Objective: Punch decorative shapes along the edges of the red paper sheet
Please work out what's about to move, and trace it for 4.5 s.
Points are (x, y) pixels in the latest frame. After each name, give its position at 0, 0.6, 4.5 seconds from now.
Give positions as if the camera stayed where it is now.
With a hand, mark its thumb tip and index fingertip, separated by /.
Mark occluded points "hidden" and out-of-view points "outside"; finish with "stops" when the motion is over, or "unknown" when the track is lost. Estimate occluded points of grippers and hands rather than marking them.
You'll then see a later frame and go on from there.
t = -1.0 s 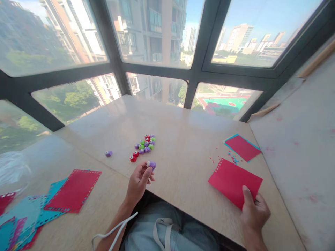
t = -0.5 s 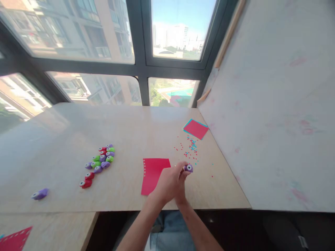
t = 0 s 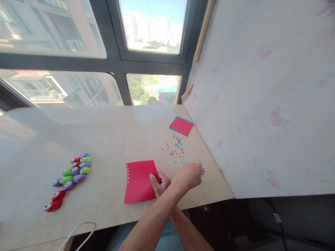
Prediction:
purple craft punch: (203, 170) hidden (199, 150)
left hand: (201, 173)/(199, 172) (203, 176)/(205, 176) (198, 155)/(201, 147)

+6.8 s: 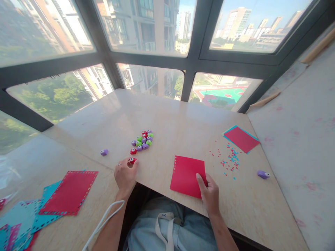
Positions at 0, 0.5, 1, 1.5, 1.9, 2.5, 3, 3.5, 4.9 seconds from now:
red paper sheet: (188, 176) (188, 176) (190, 175) (196, 170) (199, 167) (200, 166) (200, 165) (200, 165) (196, 167)
red craft punch: (132, 162) (138, 161) (161, 163) (179, 164) (183, 163) (185, 160) stops
left hand: (136, 160)/(131, 160) (143, 160)/(138, 158) (161, 165)/(161, 159) (175, 167)/(179, 164) (178, 166)/(182, 163) (178, 164)/(181, 161) (179, 164)/(182, 162) stops
right hand: (198, 175)/(198, 182) (198, 175)/(197, 180) (200, 174)/(199, 177) (205, 168)/(204, 172) (209, 164)/(206, 168) (210, 164)/(207, 168) (210, 164)/(208, 169) (210, 164)/(207, 166) (206, 165)/(203, 167)

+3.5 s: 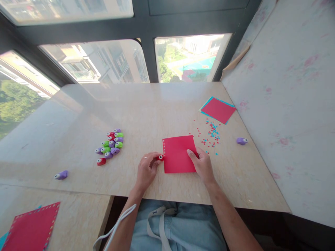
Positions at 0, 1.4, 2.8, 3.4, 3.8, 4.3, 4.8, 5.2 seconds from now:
left hand: (158, 160)/(161, 156) (160, 159)/(161, 155) (155, 164)/(156, 159) (157, 162)/(159, 156) (156, 161)/(158, 156) (158, 154)/(152, 164) (161, 151)/(153, 163) (162, 152)/(153, 164)
right hand: (189, 150)/(188, 152) (185, 152)/(184, 155) (184, 147)/(184, 151) stops

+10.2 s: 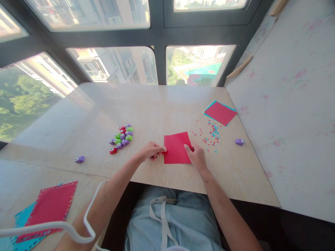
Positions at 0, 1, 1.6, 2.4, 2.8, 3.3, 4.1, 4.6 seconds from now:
left hand: (167, 149)/(160, 155) (168, 150)/(160, 155) (167, 148)/(161, 155) (163, 152)/(162, 150) (168, 154)/(169, 156) (166, 153)/(166, 159) stops
right hand: (186, 145)/(188, 150) (186, 145)/(187, 150) (190, 144)/(190, 149) (191, 144)/(189, 144) (189, 145)/(188, 143) (190, 147)/(188, 145) (189, 147)/(188, 146) (187, 147)/(187, 149)

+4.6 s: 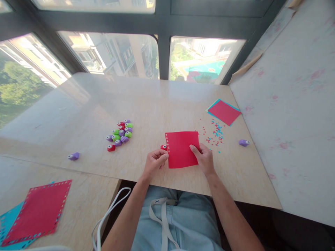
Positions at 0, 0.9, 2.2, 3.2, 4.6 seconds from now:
left hand: (168, 155)/(167, 158) (165, 145)/(160, 146) (166, 147)/(166, 147) stops
right hand: (191, 146)/(190, 148) (192, 142)/(192, 146) (190, 142)/(188, 143) (190, 141)/(188, 141) (191, 141)/(190, 144)

